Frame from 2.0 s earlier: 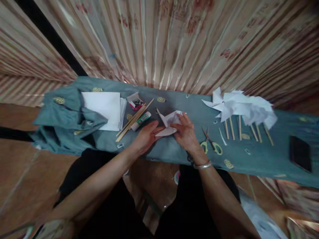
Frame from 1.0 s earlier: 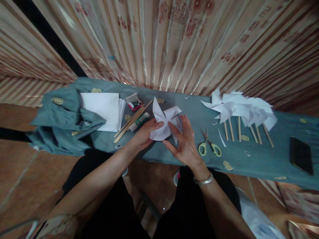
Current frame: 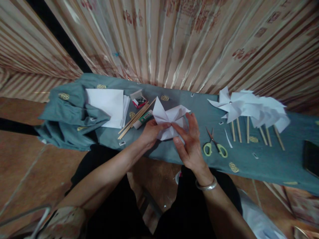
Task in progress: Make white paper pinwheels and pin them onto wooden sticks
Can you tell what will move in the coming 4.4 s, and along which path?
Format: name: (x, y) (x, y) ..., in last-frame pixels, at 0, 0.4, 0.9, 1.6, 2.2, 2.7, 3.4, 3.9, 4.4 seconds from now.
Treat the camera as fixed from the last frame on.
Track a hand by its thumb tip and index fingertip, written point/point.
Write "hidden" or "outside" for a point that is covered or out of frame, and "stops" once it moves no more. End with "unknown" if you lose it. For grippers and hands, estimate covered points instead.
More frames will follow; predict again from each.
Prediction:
white paper pinwheel: (170, 122) (172, 123) (176, 128) (176, 129) (179, 129) (180, 129) (175, 128) stops
left hand: (173, 125)/(171, 122) (172, 124)/(170, 121) (177, 131)/(173, 126) (177, 132)/(172, 128) (175, 132)/(173, 128) (179, 135)/(177, 131) (172, 132)/(171, 128) stops
right hand: (174, 139)/(171, 125) (183, 131)/(190, 117) (179, 131)/(181, 123) (176, 131)/(180, 126) (180, 130)/(183, 124) (181, 130)/(182, 125) (175, 130)/(178, 124) stops

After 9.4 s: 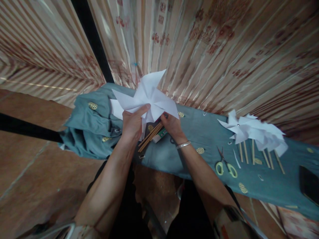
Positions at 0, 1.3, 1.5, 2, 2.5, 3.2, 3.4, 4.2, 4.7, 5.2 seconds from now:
white paper pinwheel: (149, 102) (181, 124) (182, 125) (191, 133) (191, 133) (191, 136) (193, 137) (192, 141) stops
left hand: (152, 103)/(144, 95) (182, 127)/(177, 124) (183, 128)/(178, 126) (191, 137)/(188, 133) (191, 139)/(190, 134) (192, 140)/(191, 137) (194, 143)/(192, 139) (196, 145)/(192, 140) (195, 147)/(192, 142) (188, 144)/(189, 142)
right hand: (162, 114)/(158, 111) (191, 145)/(187, 146) (196, 144)/(193, 144) (195, 143)/(194, 143) (195, 142)/(193, 141) (194, 142)/(193, 139) (194, 142)/(193, 138) (195, 146)/(209, 127) (195, 147)/(205, 128) (193, 145)/(203, 129)

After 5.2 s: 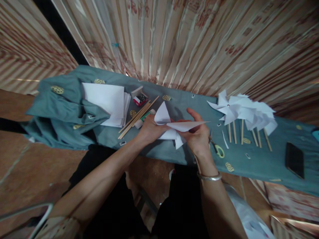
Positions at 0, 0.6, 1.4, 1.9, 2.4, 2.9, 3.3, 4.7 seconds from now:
white paper pinwheel: (172, 125) (172, 126) (171, 125) (171, 126) (171, 126) (171, 125) (171, 126) (180, 123)
left hand: (170, 127)/(172, 125) (170, 127)/(171, 124) (168, 125)/(168, 127) (168, 126)/(168, 126) (168, 126)/(168, 127) (169, 126)/(170, 122) (171, 127)/(170, 124) (153, 105)/(156, 104)
right hand: (173, 127)/(186, 110) (174, 128)/(184, 110) (173, 127)/(179, 115) (171, 128)/(178, 117) (170, 128)/(177, 118) (172, 126)/(178, 117) (171, 127)/(177, 118) (183, 123)/(187, 117)

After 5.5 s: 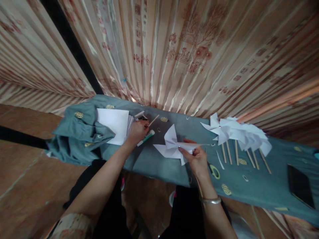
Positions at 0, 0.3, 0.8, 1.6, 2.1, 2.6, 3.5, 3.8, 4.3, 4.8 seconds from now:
white paper pinwheel: (176, 146) (182, 154) (199, 170) (202, 170) (201, 170) (201, 170) (201, 170) (201, 167) (191, 161) (170, 171)
wooden stick: (145, 131) (157, 141) (178, 157) (180, 159) (179, 159) (178, 159) (178, 159) (179, 159) (175, 168) (159, 201)
left hand: (148, 128)/(150, 127) (160, 140)/(160, 139) (179, 163)/(168, 172) (177, 163)/(176, 169) (177, 163)/(173, 167) (175, 162)/(168, 170) (176, 162)/(173, 168) (176, 163)/(175, 167) (175, 172)/(178, 170) (168, 192)/(167, 185)
right hand: (179, 148)/(184, 141) (181, 155)/(187, 144) (205, 171)/(209, 153) (239, 168)/(219, 153) (238, 170)/(222, 153) (235, 168)/(219, 152) (238, 169)/(218, 153) (229, 161)/(216, 151) (192, 162)/(196, 150) (173, 168)/(170, 161)

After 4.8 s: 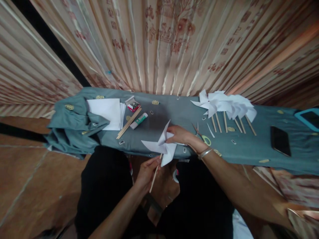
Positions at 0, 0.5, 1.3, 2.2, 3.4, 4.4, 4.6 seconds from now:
white paper pinwheel: (164, 145) (164, 146) (164, 145) (163, 144) (163, 142) (162, 91) (163, 95)
wooden stick: (157, 169) (158, 169) (159, 170) (161, 169) (162, 168) (163, 116) (163, 119)
left hand: (164, 160)/(163, 157) (164, 160)/(164, 158) (164, 160)/(165, 158) (165, 157)/(167, 161) (165, 158)/(168, 160) (166, 109)/(166, 110) (166, 111)/(166, 114)
right hand: (167, 143)/(164, 138) (167, 143)/(165, 138) (166, 143)/(164, 139) (166, 143)/(163, 140) (164, 142)/(166, 139) (167, 126)/(165, 130) (160, 130)/(161, 133)

